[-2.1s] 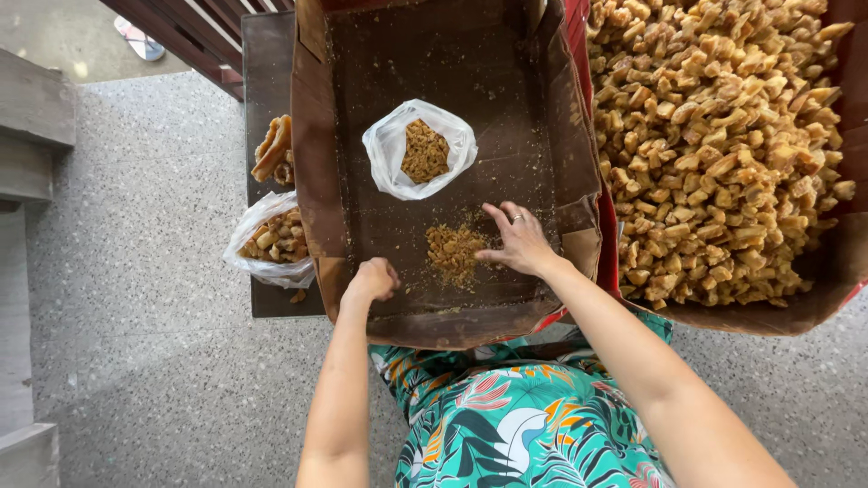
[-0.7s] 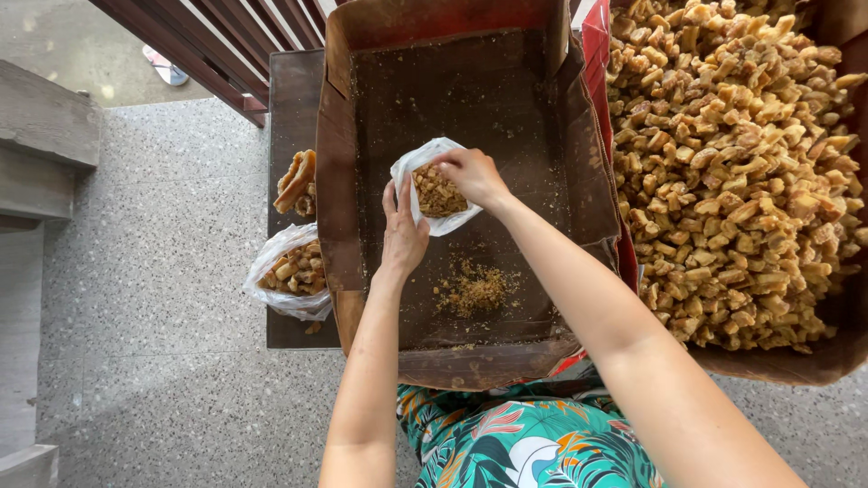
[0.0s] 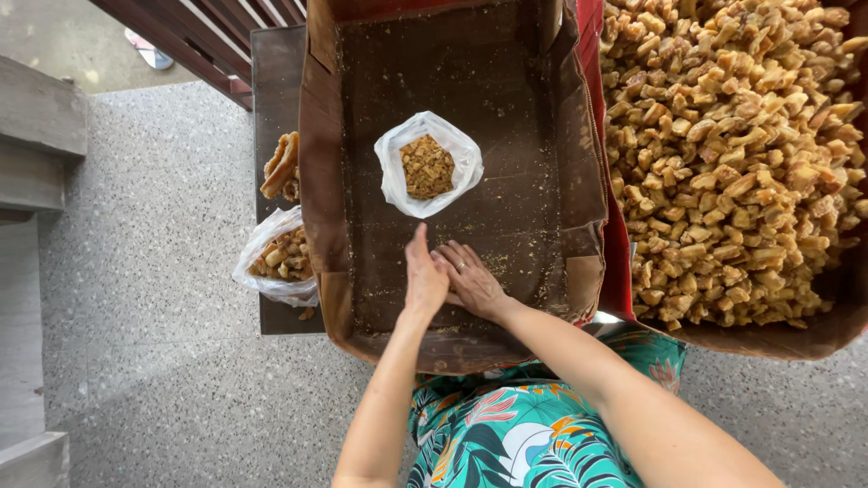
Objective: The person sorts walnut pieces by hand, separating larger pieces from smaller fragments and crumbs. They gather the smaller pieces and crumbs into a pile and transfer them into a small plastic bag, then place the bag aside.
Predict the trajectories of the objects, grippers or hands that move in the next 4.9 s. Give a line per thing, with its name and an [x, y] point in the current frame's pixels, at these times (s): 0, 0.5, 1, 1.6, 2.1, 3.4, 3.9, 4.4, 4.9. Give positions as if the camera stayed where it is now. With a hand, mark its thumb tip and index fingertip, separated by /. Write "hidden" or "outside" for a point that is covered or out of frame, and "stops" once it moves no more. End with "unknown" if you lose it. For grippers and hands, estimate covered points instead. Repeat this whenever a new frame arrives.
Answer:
left hand: [439, 262]/[421, 227] [407, 189]/[396, 162] [405, 209]/[384, 162] [418, 166]/[421, 161] [398, 240]/[394, 240] [419, 261]/[409, 277] [464, 252]/[443, 237] [447, 275]/[463, 247] [434, 288]/[441, 259]
right hand: [439, 295]/[434, 253] [438, 278]/[446, 274] [400, 167]/[398, 160] [454, 133]/[432, 147] [497, 213]/[512, 215] [444, 287]/[465, 299] [479, 269]/[493, 240] [493, 267]/[476, 241] [489, 277]/[466, 255]

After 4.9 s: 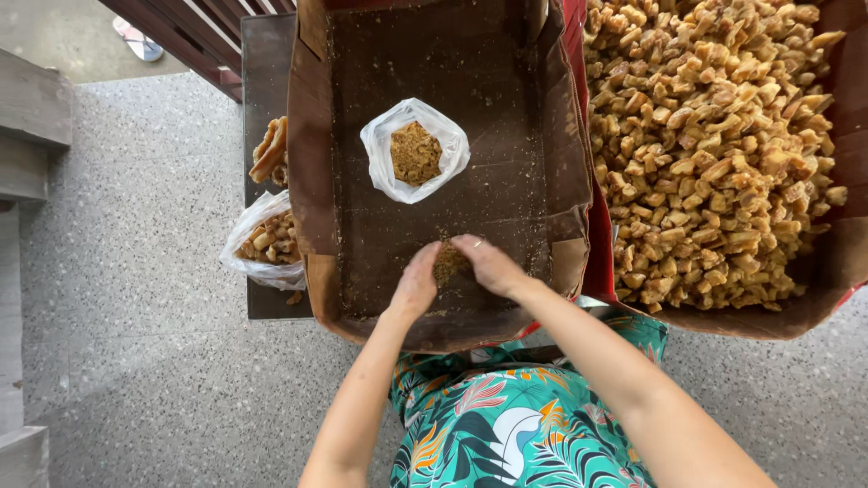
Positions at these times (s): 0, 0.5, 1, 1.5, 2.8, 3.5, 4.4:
small pile of walnut crumbs: [449, 263] [449, 256] [447, 245] [443, 244] [449, 246] [449, 246] [456, 251]
left hand: [426, 269]/[433, 240] [440, 276]/[427, 268] [418, 259]/[406, 246] [407, 247]/[400, 233] [419, 263]/[408, 242] [419, 262]/[411, 241] [414, 257]/[407, 238]
right hand: [481, 259]/[458, 236] [471, 261]/[473, 241] [473, 238]/[482, 221] [450, 246]/[450, 217] [447, 220]/[444, 208] [421, 140]/[415, 136] [485, 238]/[467, 221]

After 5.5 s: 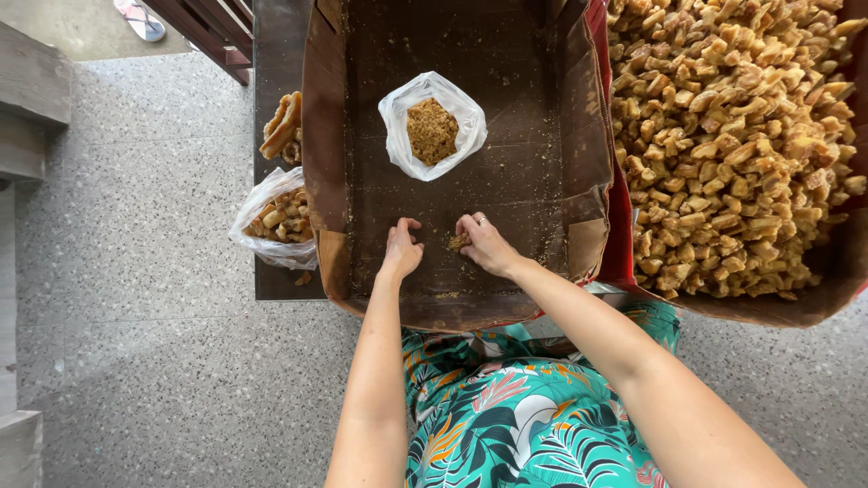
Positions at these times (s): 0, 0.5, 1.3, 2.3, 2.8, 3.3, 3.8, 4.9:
right hand: [463, 253]/[460, 232] [457, 251]/[445, 241] [470, 254]/[455, 245] [439, 131]/[428, 128] [450, 228]/[432, 222] [474, 227]/[452, 216] [483, 253]/[465, 238] [436, 128]/[428, 121]

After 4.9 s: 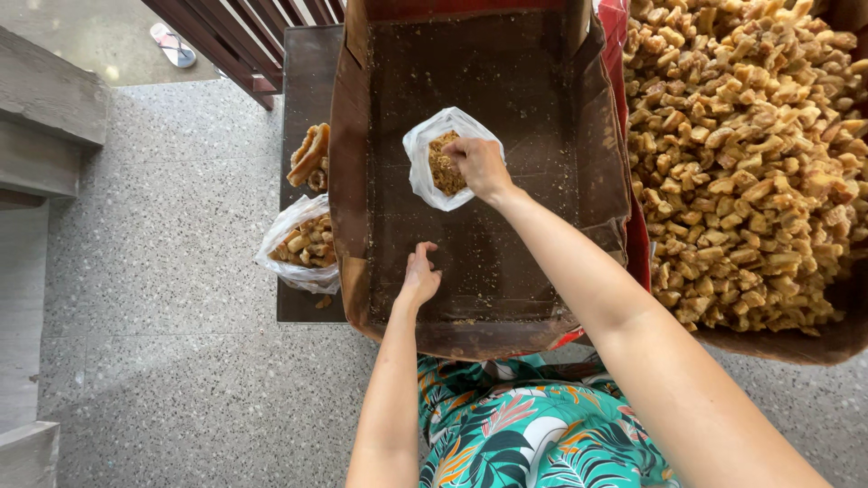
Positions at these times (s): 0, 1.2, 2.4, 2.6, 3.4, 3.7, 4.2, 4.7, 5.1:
small white plastic bag of crumbs: [448, 159] [398, 97] [280, 62] stops
left hand: [437, 274]/[432, 246] [340, 89]/[342, 93] [305, 120]/[272, 100] [448, 178]/[437, 150] [687, 184]/[662, 139] [666, 207]/[668, 155] [619, 232]/[612, 187] [725, 163]/[728, 128] [689, 227]/[713, 201]
right hand: [455, 158]/[447, 152] [455, 61]/[455, 67] [432, 82]/[432, 76] [529, 162]/[534, 161] [808, 165]/[803, 153] [865, 171]/[862, 158] [715, 224]/[723, 178] [721, 195]/[737, 150] [766, 224]/[746, 189]

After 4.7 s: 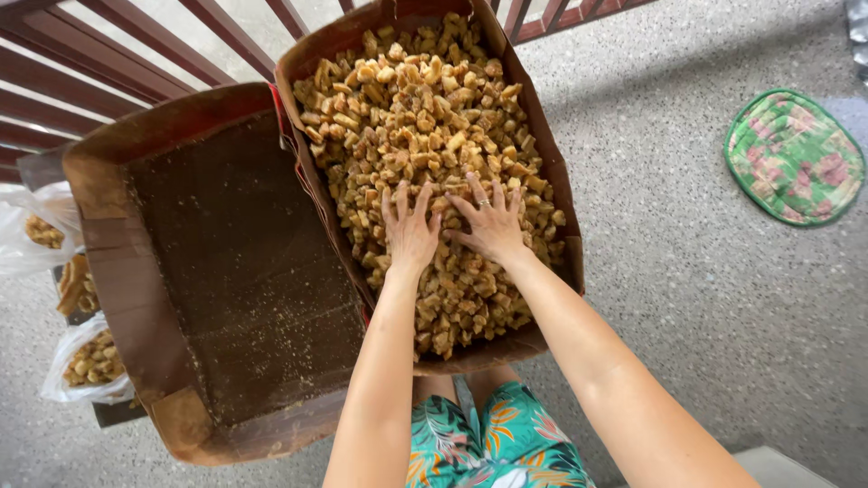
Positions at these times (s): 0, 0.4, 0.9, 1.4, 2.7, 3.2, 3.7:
left hand: [435, 214]/[426, 184] [427, 274]/[438, 247] [338, 204]/[334, 207] [328, 228]/[331, 229] [346, 261]/[330, 254] [406, 316]/[382, 326] [347, 245]/[337, 243]
right hand: [446, 238]/[450, 194] [493, 249]/[467, 225] [560, 194]/[580, 161] [554, 186]/[560, 171] [563, 187]/[576, 174] [562, 188]/[577, 174] [546, 169]/[552, 158]

